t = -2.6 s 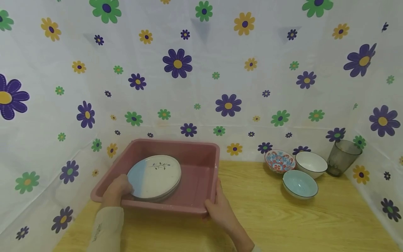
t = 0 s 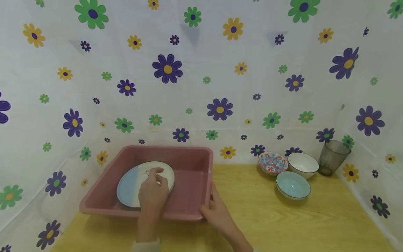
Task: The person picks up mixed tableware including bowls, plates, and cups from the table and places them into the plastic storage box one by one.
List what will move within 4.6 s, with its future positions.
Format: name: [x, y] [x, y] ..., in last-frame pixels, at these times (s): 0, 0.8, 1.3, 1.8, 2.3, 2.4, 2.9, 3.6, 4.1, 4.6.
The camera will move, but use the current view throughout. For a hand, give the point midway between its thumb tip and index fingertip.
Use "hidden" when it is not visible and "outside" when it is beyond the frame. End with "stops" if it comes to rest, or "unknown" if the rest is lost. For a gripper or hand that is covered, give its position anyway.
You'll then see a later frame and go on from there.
left hand: [157, 170] [161, 173] [160, 172] [162, 172] [165, 173] [165, 173] [168, 173] stops
right hand: [199, 188] [198, 188] [198, 187] [200, 187] [209, 184] [213, 181] [236, 174] [286, 169] [308, 177] [305, 183]

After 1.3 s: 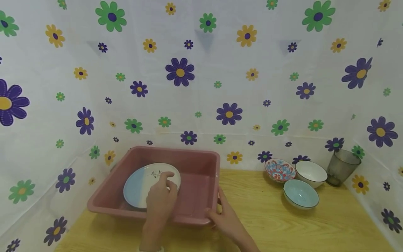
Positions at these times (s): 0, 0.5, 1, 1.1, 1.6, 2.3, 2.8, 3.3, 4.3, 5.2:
left hand: [168, 174] [169, 174] [172, 175] [173, 175] [176, 175] [175, 175] [177, 175] [177, 175] [175, 175] [173, 175]
right hand: [205, 191] [207, 191] [216, 188] [220, 186] [244, 179] [295, 177] [316, 186] [313, 192] [299, 192] [298, 197]

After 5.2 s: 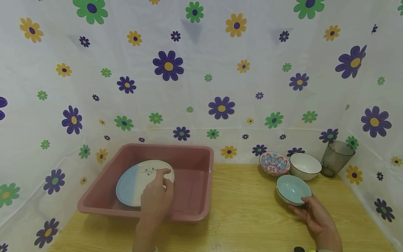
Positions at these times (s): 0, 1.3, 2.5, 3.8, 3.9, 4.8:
light blue bowl: [294, 190] [280, 191] [264, 185] [246, 195] [245, 195] [223, 181]
left hand: [165, 172] [179, 168] [218, 183] [223, 186] [222, 185] [202, 174]
right hand: [293, 190] [279, 186] [265, 178] [248, 184] [247, 183] [229, 169]

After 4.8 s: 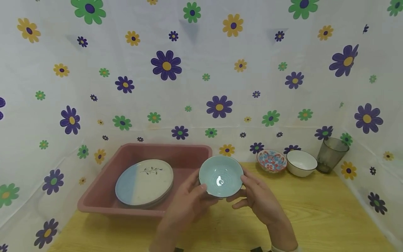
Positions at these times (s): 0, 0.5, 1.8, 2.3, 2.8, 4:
light blue bowl: [222, 177] [201, 166] [194, 162] [190, 159] [189, 154] [191, 159]
left hand: [201, 171] [183, 165] [175, 159] [172, 156] [171, 151] [174, 158]
right hand: [228, 167] [214, 160] [201, 184] [196, 187] stops

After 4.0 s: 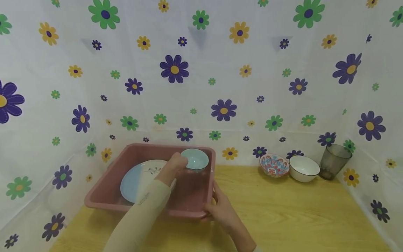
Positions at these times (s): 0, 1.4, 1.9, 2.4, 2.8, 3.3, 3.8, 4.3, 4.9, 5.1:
light blue bowl: [195, 160] [195, 169] stops
left hand: [178, 159] [182, 170] [183, 172] [185, 173] [182, 164] [182, 156] [185, 155] [187, 160] [187, 168] [187, 169]

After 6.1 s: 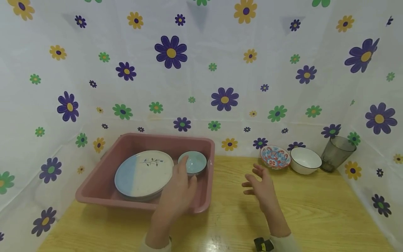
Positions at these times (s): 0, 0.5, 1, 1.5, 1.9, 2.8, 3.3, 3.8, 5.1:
red and blue patterned bowl: [275, 157] [275, 157] [275, 157] [275, 157] [275, 157] [274, 157] [273, 159] [272, 162] [273, 174]
left hand: [185, 164] [185, 164] [185, 164] [185, 165] [185, 165] [185, 166] [183, 166] [185, 167] [193, 167]
right hand: [242, 167] [274, 167] [278, 169] [275, 166] [271, 159] [269, 158] [268, 161] [267, 165] [268, 176]

